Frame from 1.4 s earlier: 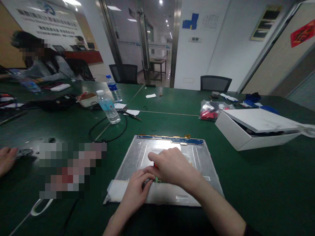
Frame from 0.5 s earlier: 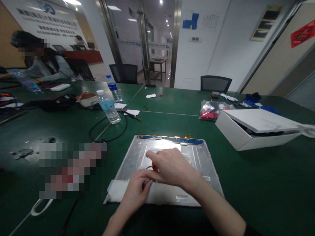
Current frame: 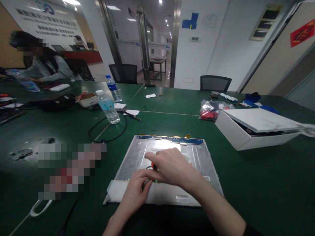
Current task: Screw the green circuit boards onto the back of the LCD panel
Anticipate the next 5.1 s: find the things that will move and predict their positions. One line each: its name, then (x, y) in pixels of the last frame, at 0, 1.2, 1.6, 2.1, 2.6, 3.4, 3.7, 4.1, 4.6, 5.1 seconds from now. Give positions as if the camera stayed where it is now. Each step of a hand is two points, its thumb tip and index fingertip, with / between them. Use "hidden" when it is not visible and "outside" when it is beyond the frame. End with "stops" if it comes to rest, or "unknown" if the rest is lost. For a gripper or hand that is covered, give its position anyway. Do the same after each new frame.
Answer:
right hand: (144, 172)/(151, 164) (150, 171)/(153, 165) (153, 173)/(153, 167) (155, 175)/(154, 163) (152, 176)/(158, 167) (148, 174)/(154, 165) (150, 175)/(152, 166) (149, 173)/(153, 165) stops

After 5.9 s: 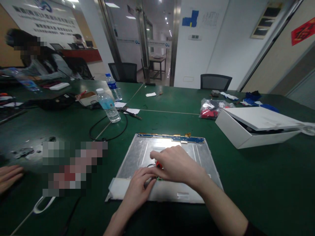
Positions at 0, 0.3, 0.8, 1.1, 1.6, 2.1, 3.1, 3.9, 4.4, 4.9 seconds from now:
red-handled screwdriver: (159, 165) (159, 165) (157, 164) (158, 164) (158, 166) (158, 163) (158, 162) (158, 162) (159, 162) (165, 154)
right hand: (149, 170)/(157, 163) (153, 171)/(155, 163) (152, 168)/(155, 162) (152, 168)/(156, 162) (156, 171)/(154, 164) (152, 169)/(155, 161) (158, 166)/(155, 160) (157, 167)/(155, 159) (156, 165)/(156, 159) (160, 160)/(159, 153)

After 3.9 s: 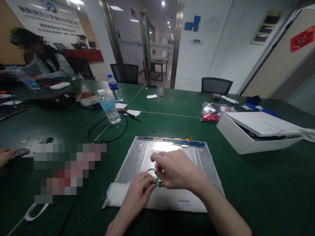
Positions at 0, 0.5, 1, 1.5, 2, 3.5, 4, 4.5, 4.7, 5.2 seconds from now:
red-handled screwdriver: (159, 167) (160, 167) (166, 160) (189, 146) (216, 138) (209, 139) (207, 142) (205, 144) (204, 145) (199, 148)
left hand: (155, 184)/(157, 186) (156, 184)/(157, 186) (154, 186)/(155, 186) (151, 183)/(153, 182) (185, 168)/(187, 168) (177, 165)/(182, 168) (178, 167)/(182, 168) (180, 166)/(183, 168) stops
right hand: (158, 172)/(156, 165) (156, 170)/(157, 164) (161, 166)/(161, 158) (185, 150)/(185, 146) (213, 141)/(211, 135) (207, 142)/(204, 135) (206, 144)/(203, 137) (203, 146)/(200, 138) (202, 147)/(200, 139) (196, 152)/(193, 143)

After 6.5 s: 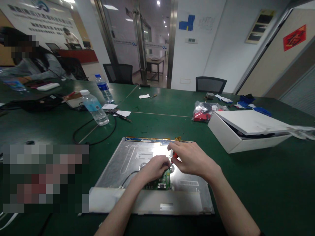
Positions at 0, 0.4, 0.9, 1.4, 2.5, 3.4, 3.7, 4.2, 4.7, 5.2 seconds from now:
right hand: (174, 157)/(171, 154) (175, 159)/(171, 154) (175, 157)/(170, 153) (174, 157)/(170, 150) (173, 156)/(171, 149) (170, 155)/(171, 147) stops

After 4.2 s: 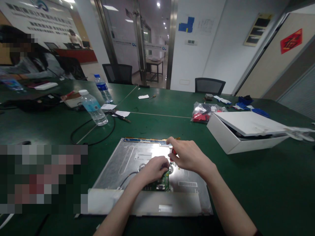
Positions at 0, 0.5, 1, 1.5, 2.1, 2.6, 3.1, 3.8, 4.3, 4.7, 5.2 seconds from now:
right hand: (171, 154)/(168, 146) (171, 154)/(169, 145) (170, 156)/(168, 146) (168, 156)/(171, 148) (167, 157)/(168, 150) (170, 157)/(172, 152) (171, 157)/(173, 154) (173, 156)/(169, 153) (172, 156)/(168, 150) (172, 160)/(165, 149) (173, 160)/(168, 151)

